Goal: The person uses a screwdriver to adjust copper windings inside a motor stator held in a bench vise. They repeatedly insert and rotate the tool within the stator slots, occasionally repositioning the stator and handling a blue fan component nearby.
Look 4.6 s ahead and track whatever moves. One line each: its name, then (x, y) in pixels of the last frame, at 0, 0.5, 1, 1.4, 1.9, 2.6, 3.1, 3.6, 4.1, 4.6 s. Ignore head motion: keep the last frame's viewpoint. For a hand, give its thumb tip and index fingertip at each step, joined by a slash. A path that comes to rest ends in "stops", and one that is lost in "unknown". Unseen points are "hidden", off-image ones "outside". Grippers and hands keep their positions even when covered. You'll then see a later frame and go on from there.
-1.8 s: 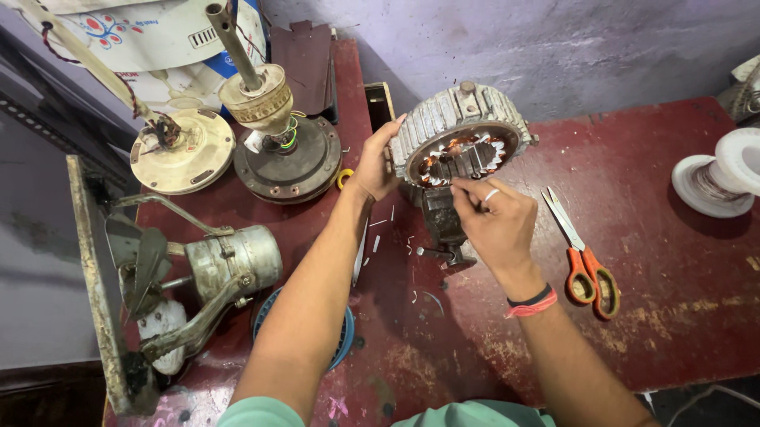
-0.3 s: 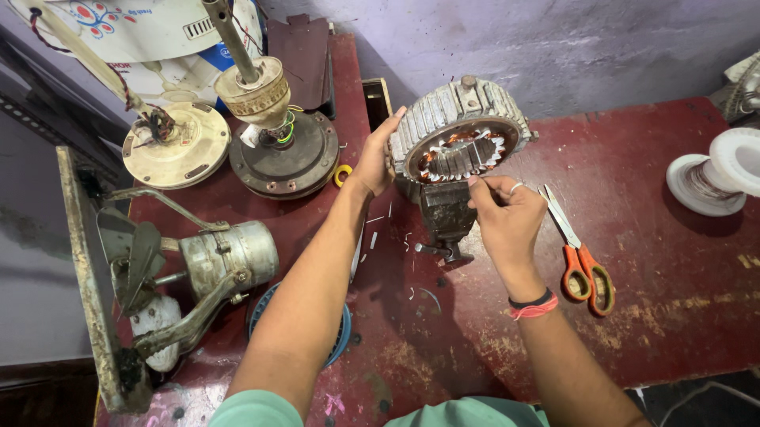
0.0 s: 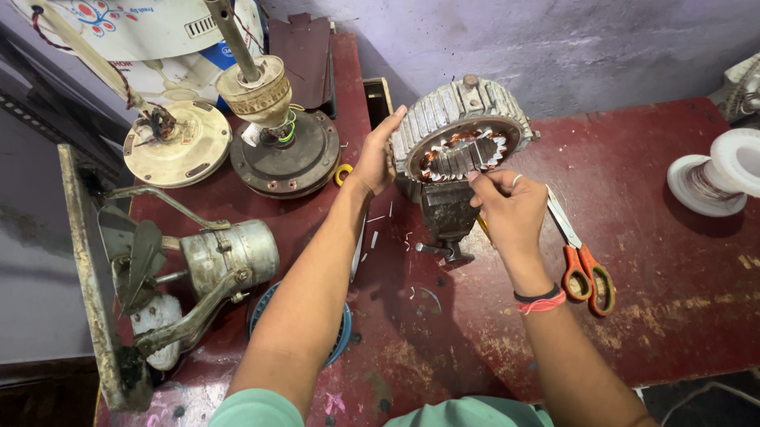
thin copper wire strand: (471, 172) (477, 182) (482, 180) (476, 183) (478, 186) (471, 213) (466, 207) (461, 201) hidden hidden
left hand: (400, 110)/(420, 116) (397, 128)/(413, 129) (420, 192)/(428, 135) (465, 185)/(449, 145) (462, 183)/(451, 149) (462, 185)/(450, 148) (460, 188)/(450, 148) (455, 188)/(444, 148) stops
right hand: (474, 173)/(473, 184) (480, 185)/(476, 193) (488, 184)/(483, 193) (484, 185)/(480, 194) (485, 189)/(482, 194) (480, 219)/(477, 224) (472, 172)/(477, 124) (471, 180)/(474, 131) (470, 183)/(474, 134) (473, 184)/(478, 136)

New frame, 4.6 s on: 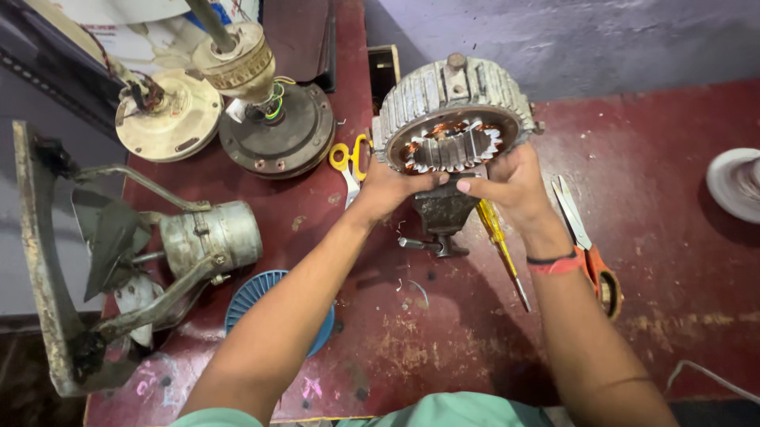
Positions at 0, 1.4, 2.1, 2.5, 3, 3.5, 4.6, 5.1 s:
thin copper wire strand: hidden (481, 218) (462, 196) (451, 182) (441, 306) (450, 272) (477, 256) (478, 254)
left hand: (444, 181)/(435, 137) (445, 183)/(438, 144) (444, 183)/(439, 145) (444, 181)/(437, 143) (445, 182)/(437, 146) (417, 167)/(363, 112) (440, 227)/(448, 216) (423, 155)/(395, 144)
right hand: (465, 181)/(476, 126) (491, 231)/(493, 226) (442, 392)/(442, 391) (460, 188)/(468, 184) (444, 314)/(449, 314) (443, 329)/(445, 331) (485, 261)/(494, 250) (486, 258)/(489, 250)

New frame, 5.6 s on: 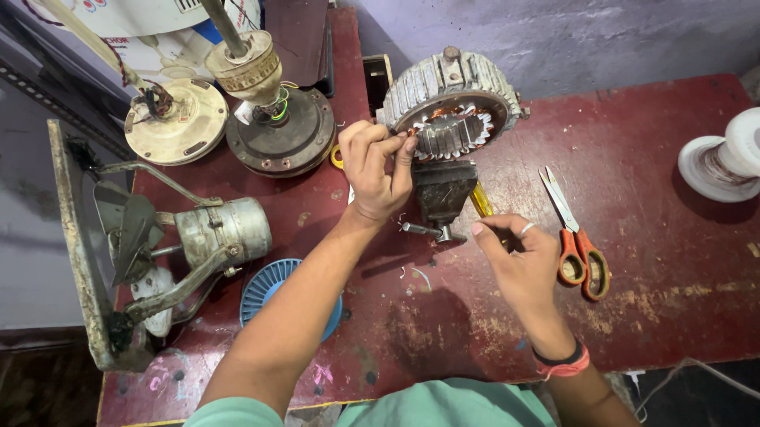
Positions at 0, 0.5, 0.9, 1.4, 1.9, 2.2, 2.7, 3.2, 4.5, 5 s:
thin copper wire strand: (473, 222) (461, 172) (467, 177) (478, 205) (451, 158) (451, 155) (457, 191) (464, 155) (439, 159) (446, 160)
left hand: (416, 137)/(402, 139) (450, 190)/(457, 177) (454, 185)/(469, 165) (466, 181)/(466, 171) (445, 172)/(434, 173) (443, 166)/(439, 169) (440, 162)/(436, 163) (373, 162)/(367, 159) (391, 84)/(423, 94) (388, 87)/(418, 98)
right hand: (480, 226)/(481, 222) (463, 169)/(468, 170) (470, 181)/(471, 181) (485, 210)/(488, 200) (460, 154)/(466, 147) (459, 153)/(464, 144) (466, 197)/(469, 189) (465, 158)/(471, 150) (444, 162)/(447, 156) (449, 163)/(452, 156)

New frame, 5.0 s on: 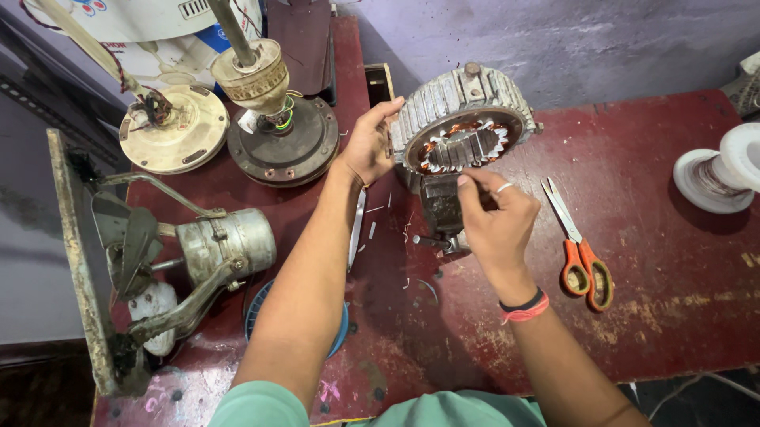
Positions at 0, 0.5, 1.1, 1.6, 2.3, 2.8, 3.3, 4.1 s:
thin copper wire strand: (460, 174) (417, 177) (432, 229) (474, 181) hidden hidden hidden hidden
left hand: (397, 100)/(427, 110) (398, 101)/(426, 113) (400, 100)/(430, 107) (402, 105)/(430, 109) (404, 114)/(428, 112) (398, 121)/(416, 129) (391, 173)/(421, 112) (456, 178)/(445, 140)
right hand: (463, 177)/(465, 170) (421, 182)/(423, 202) (471, 185)/(462, 196) (478, 185)/(470, 194) (477, 168)/(520, 132) (463, 176)/(472, 129) (462, 176)/(466, 129) (469, 173)/(470, 131)

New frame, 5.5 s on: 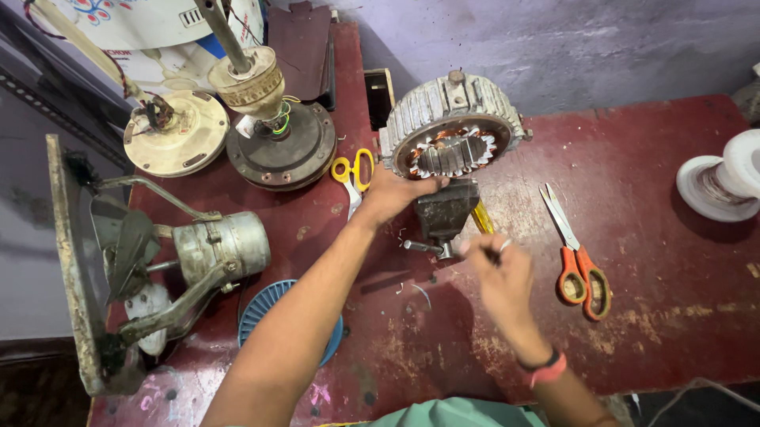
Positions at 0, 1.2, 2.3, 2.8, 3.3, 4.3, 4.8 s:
blue plastic wire spool: (290, 325) (290, 325) (290, 325) (290, 325) (290, 325) (310, 312) (322, 239)
thin copper wire strand: (456, 241) (449, 215) (455, 204) (459, 182) (442, 301) hidden hidden
left hand: (444, 185)/(439, 150) (442, 184)/(437, 154) (446, 183)/(439, 147) (447, 182)/(440, 150) (451, 180)/(442, 142) (324, 376)/(295, 263) (301, 297)/(276, 222)
right hand: (471, 248)/(464, 247) (462, 178)/(463, 135) (462, 179)/(463, 137) (469, 188)/(474, 182) (446, 307)/(443, 310) (367, 347)/(347, 286) (388, 295)/(412, 229)

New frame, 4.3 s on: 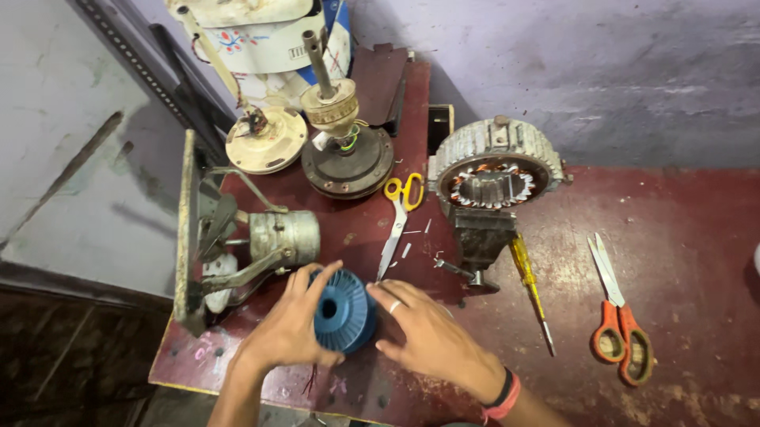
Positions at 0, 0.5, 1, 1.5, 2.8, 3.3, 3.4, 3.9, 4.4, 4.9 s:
blue plastic wire spool: (340, 311) (361, 246) (374, 249) (347, 275) (342, 316) stops
thin copper wire strand: hidden hidden hidden (487, 300) hidden hidden hidden (505, 275) (499, 266) (503, 217)
left hand: (339, 363)/(335, 260) (333, 281)/(327, 222) (288, 267)/(362, 231) (311, 316)/(302, 225) (404, 312)/(377, 248) (505, 246)/(517, 230) (493, 252)/(512, 231) (496, 242)/(510, 224) (494, 242)/(508, 225) (494, 233)/(490, 222)
right hand: (381, 346)/(374, 287) (406, 299)/(436, 246) (418, 312)/(409, 295) (570, 332)/(554, 340) (467, 398)/(461, 342) (515, 259)/(541, 234) (511, 263)/(538, 241) (507, 285)/(521, 269) (500, 275)/(507, 267) (508, 218)/(514, 210)

